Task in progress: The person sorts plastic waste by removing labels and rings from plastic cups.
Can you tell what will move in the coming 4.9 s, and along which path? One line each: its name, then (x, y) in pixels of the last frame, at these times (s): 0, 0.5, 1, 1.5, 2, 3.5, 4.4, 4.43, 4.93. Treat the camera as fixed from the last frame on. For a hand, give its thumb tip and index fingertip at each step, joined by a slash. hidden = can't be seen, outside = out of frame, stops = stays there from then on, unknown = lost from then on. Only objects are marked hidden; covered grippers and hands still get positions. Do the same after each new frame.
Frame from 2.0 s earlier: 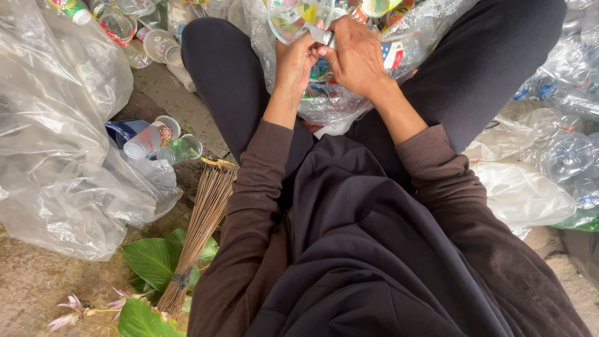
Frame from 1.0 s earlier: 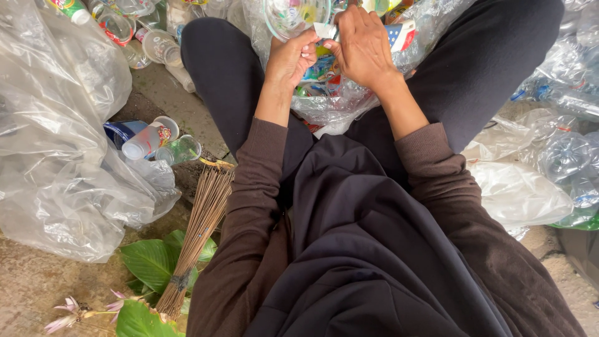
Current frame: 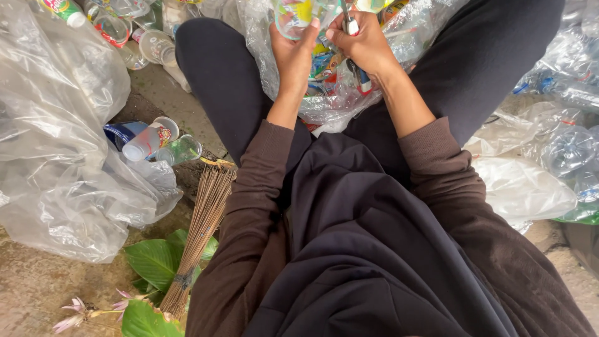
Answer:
stack of clear plastic cups: (305, 13) (310, 12) (299, 14) (295, 15) (298, 12) (291, 15) (293, 15) (295, 15) (297, 9)
red, white and black utility knife: (355, 49) (360, 40) (352, 42) (360, 38) (364, 34) (370, 27) (359, 35) (359, 36) (364, 34)
left hand: (314, 26)/(294, 13) (317, 26)/(302, 10) (310, 24)/(311, 22) (309, 26)/(312, 25) (315, 30)/(313, 24) (310, 39)/(314, 35) (314, 31)/(311, 39) stops
right hand: (330, 34)/(334, 34) (333, 25)/(342, 28) (322, 38)/(338, 22) (329, 37)/(341, 23) (329, 34)/(341, 20) (339, 23)/(349, 3) (331, 35)/(340, 18) stops

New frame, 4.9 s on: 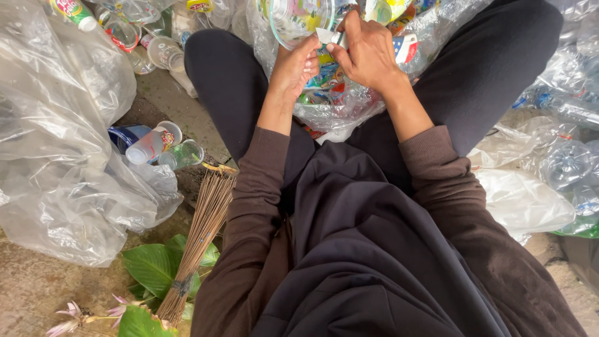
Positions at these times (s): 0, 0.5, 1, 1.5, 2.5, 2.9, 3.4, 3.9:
stack of clear plastic cups: (299, 19) (290, 19) (307, 23) (299, 23) (301, 18) (280, 12) (282, 21) (291, 25)
red, white and black utility knife: (365, 43) (410, 19) (368, 43) (380, 32) (346, 54) (349, 54) (352, 60) (355, 59)
left hand: (316, 36)/(315, 44) (305, 37)/(297, 51) (317, 40)/(312, 51) (312, 42)/(309, 49) (317, 33)/(324, 32) (304, 29)/(306, 30) (299, 30)/(303, 38) (309, 37)/(312, 37)
right hand: (332, 42)/(344, 28) outside/(388, 4) (337, 40)/(350, 15) (347, 32)/(359, 16) (323, 36)/(333, 16) (346, 14)/(336, 20) (329, 43)/(334, 37) (330, 47)/(334, 40)

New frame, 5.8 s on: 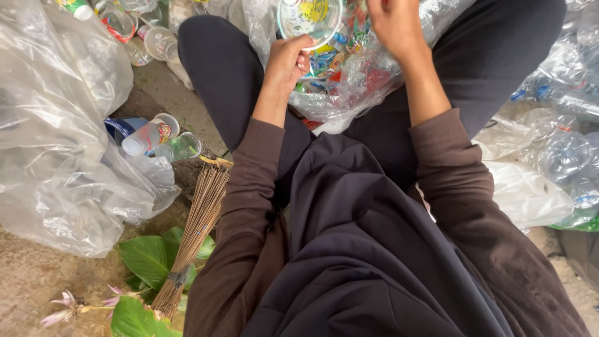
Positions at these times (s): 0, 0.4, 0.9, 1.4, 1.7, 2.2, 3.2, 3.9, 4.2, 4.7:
stack of clear plastic cups: (309, 20) (304, 19) (290, 16) (296, 19) (305, 18) (292, 19) (307, 21) (290, 20) stops
red, white and black utility knife: hidden (348, 47) (359, 37) (396, 28) (352, 46) (348, 56) (351, 47) (358, 48) (364, 40) hidden
left hand: (308, 39)/(305, 47) (315, 26)/(322, 39) (300, 29)/(301, 49) (303, 39)/(298, 51) (314, 28)/(321, 41) (304, 25)/(297, 17) (310, 28)/(280, 14) (307, 25)/(302, 23) (309, 32)/(307, 31) (309, 35)/(303, 32)
right hand: outside (332, 13)/(332, 20) (333, 30)/(335, 23) outside/(370, 13) (335, 18)/(335, 30) (322, 42)/(330, 35) (334, 15)/(336, 20) (334, 31)/(339, 21) (342, 25)/(346, 16) unknown

